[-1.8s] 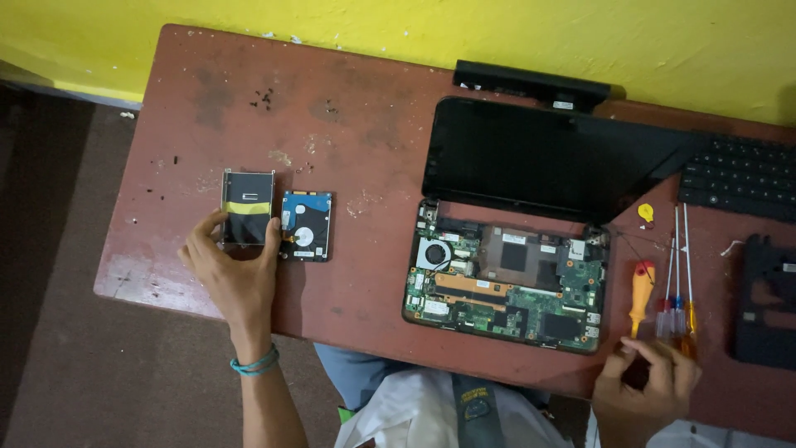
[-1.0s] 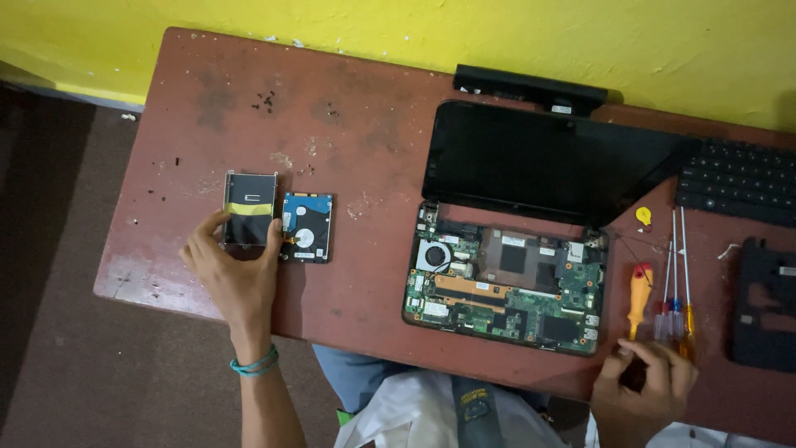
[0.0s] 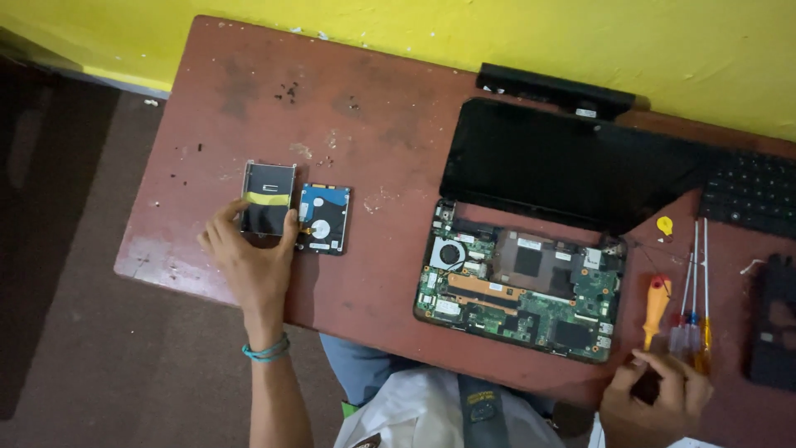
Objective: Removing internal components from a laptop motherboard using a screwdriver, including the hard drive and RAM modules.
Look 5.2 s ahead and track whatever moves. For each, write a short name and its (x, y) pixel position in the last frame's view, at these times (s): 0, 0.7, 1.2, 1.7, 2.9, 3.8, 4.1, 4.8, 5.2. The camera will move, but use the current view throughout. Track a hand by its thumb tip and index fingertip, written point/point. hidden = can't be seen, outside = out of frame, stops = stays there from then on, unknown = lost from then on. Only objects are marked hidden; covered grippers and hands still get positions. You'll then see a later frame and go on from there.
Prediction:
metal drive caddy with yellow stripe: (267, 199) (260, 207) (257, 208) (248, 211) (248, 211) (248, 211) (267, 222) (463, 308) (396, 279)
laptop hard drive: (323, 219) (323, 219) (323, 219) (323, 219) (421, 300) (521, 327) (512, 327) (563, 341) (668, 365)
left hand: (291, 211)/(247, 205) (281, 220)/(243, 213) (278, 220)/(242, 209) (356, 237)/(295, 211) (439, 333)/(385, 286) (318, 229)/(225, 204) (299, 234)/(232, 202) (464, 322)/(441, 279) (364, 287)/(374, 260)
right hand: (643, 363)/(640, 354) (637, 365)/(636, 354) (642, 357)/(642, 356) (645, 361)/(642, 357) (539, 342)/(542, 292) (549, 362)/(530, 282) (533, 361)/(534, 292) (609, 390)/(566, 286) (730, 390)/(683, 316)

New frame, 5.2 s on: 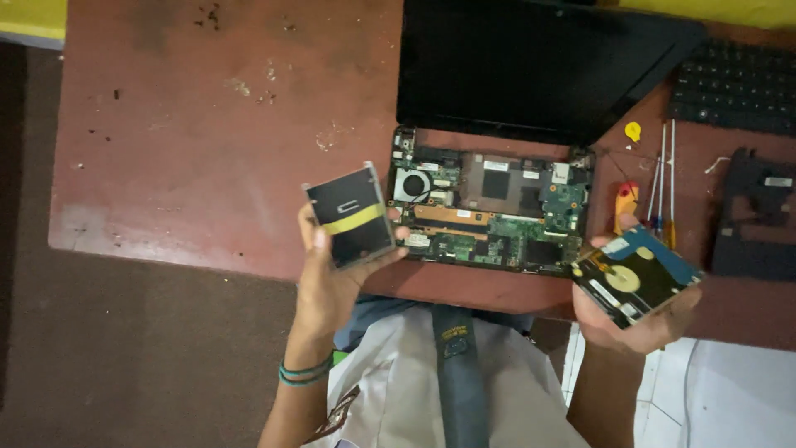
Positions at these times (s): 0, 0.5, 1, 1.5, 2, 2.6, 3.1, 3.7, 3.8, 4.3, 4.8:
metal drive caddy with yellow stripe: (352, 219) (399, 238) (420, 252) (463, 261) (461, 260) (443, 264) (437, 262) (310, 219) (307, 222) (306, 207) (318, 200)
laptop hard drive: (636, 275) (542, 286) (534, 288) (510, 270) (498, 243) (443, 264) (436, 264) (311, 220) (309, 222) (308, 206) (318, 200)
orange screwdriver with red cap: (626, 207) (626, 207) (626, 207) (626, 207) (626, 207) (626, 207) (626, 207) (627, 213) (651, 223) (599, 231) (565, 244)
left hand: (318, 231)/(329, 203) (366, 253)/(380, 198) (373, 257)/(413, 215) (453, 296)/(459, 230) (465, 293)/(474, 238) (452, 291)/(462, 264) (433, 260)/(438, 245) (302, 211)/(288, 204) (300, 212)/(291, 206) (310, 198)/(297, 180) (291, 165)/(285, 157)
right hand: (693, 290)/(650, 225) (557, 321)/(561, 241) (560, 327)/(547, 242) (511, 317)/(531, 229) (483, 276)/(512, 210) (466, 258)/(486, 214) (475, 264)/(493, 220) (617, 219)/(649, 201) (643, 226)/(649, 215) (594, 238)/(612, 220) (561, 260)/(572, 229)

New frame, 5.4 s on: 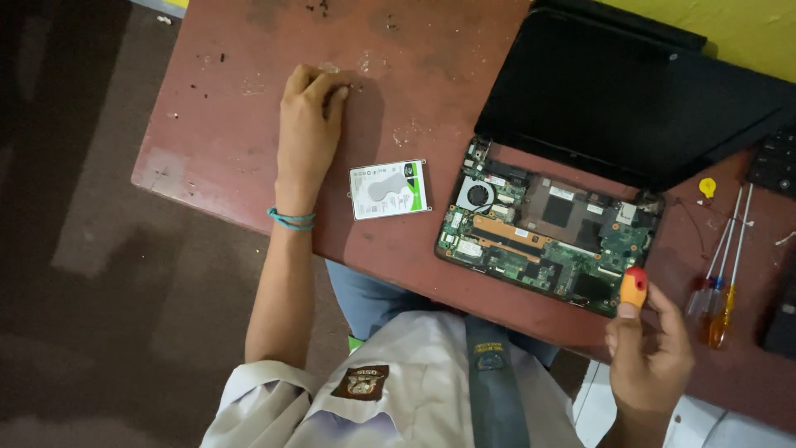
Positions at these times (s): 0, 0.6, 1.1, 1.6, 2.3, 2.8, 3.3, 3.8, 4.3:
metal drive caddy with yellow stripe: (389, 189) (389, 189) (389, 189) (389, 189) (389, 189) (389, 189) (392, 190) (406, 211) (491, 253)
laptop hard drive: (388, 189) (388, 189) (388, 189) (388, 189) (388, 189) (388, 189) (392, 190) (406, 213) (491, 254)
orange screwdriver with red cap: (633, 291) (594, 299) (624, 330) (625, 349) (623, 362) (623, 351) (624, 307) (585, 272) (657, 272)
small black screw: hidden hidden hidden (487, 277) (501, 307) (500, 303) (520, 300) (491, 271) hidden
left hand: (338, 90)/(348, 82) (356, 152)/(362, 152) (462, 270)/(468, 269) (484, 279)/(486, 277) (502, 314)/(498, 298) (507, 332)/(496, 245) (409, 200)/(391, 155) (421, 213)/(411, 200) (483, 251)/(489, 239)
right hand: (628, 304)/(640, 281) (603, 310)/(612, 279) (609, 329)/(663, 320) (603, 343)/(667, 359) (607, 374)/(655, 365) (615, 364)/(636, 345) (637, 314)/(628, 287) (567, 282)/(580, 257) (659, 281)/(647, 262)

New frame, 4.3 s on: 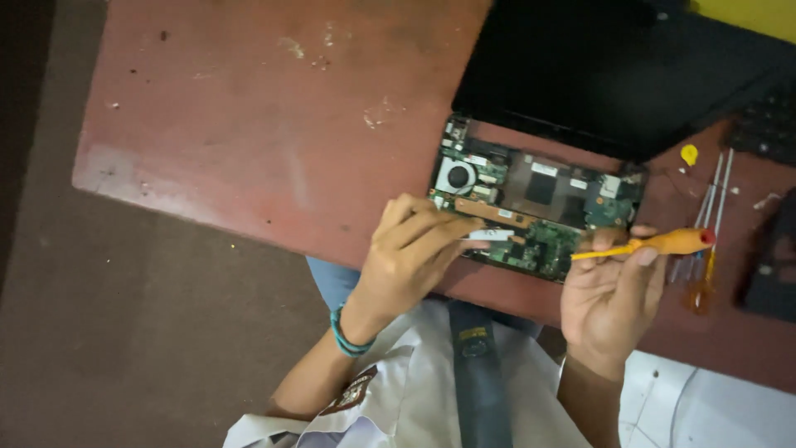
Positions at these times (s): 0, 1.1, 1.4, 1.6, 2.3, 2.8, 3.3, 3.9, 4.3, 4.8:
metal drive caddy with yellow stripe: (479, 235) (559, 265) stops
laptop hard drive: (479, 236) (557, 267) stops
orange screwdriver with red cap: (652, 245) (704, 293) (700, 293) (696, 296) (648, 310) (665, 295) (648, 309) (661, 302) stops
left hand: (471, 234)/(477, 221) (563, 259)/(562, 259) (564, 263)/(566, 264) (561, 260)/(565, 262) (553, 264)/(563, 255) (557, 266)/(561, 256) (559, 270)/(563, 260) (551, 269)/(560, 257) (556, 275)/(561, 254) (558, 273)/(565, 255)
right hand: (651, 253)/(638, 233) (654, 284)/(682, 262) (643, 279)/(688, 257) (640, 279)/(688, 257) (584, 277)/(714, 298) (701, 331)/(741, 293) (617, 336)/(632, 302) (700, 367)/(731, 321) (691, 345)/(740, 326) (649, 320)/(749, 317)

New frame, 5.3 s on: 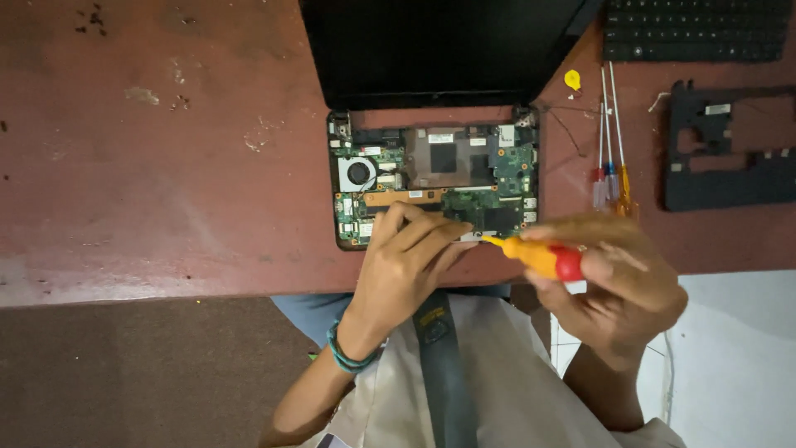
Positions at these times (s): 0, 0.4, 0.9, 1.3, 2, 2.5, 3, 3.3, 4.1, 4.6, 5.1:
metal drive caddy with yellow stripe: (471, 236) (469, 236) (467, 238) (467, 236) (466, 240) (466, 238) (455, 243) (405, 246) (440, 242) (481, 227) (475, 262)
laptop hard drive: (470, 238) (467, 237) (466, 239) (466, 237) (465, 241) (465, 240) (455, 244) (405, 247) (442, 248) (483, 233) (475, 263)
orange screwdriver with red cap: (535, 255) (543, 247) (546, 252) (537, 250) (544, 275) (544, 266) (641, 255) (654, 206) (496, 227) (531, 210) (515, 238)
left hand: (472, 243)/(470, 224) (471, 241)/(469, 222) (467, 242)/(467, 224) (467, 240)/(467, 224) (464, 242)/(466, 226) (472, 243)/(465, 228) (456, 238)/(466, 228) (404, 248)/(424, 237) (198, 176)/(219, 159) (164, 106)/(168, 110) (278, 198)/(292, 217)
right hand: (531, 270)/(588, 260) (549, 255)/(588, 240) (522, 266)/(600, 254) (519, 245)/(589, 267) (490, 291)/(534, 264) (503, 270)/(508, 244) (606, 270)/(616, 241) (644, 209)/(634, 198) (447, 256)/(453, 222) (489, 245)/(492, 221) (468, 269)/(483, 255)

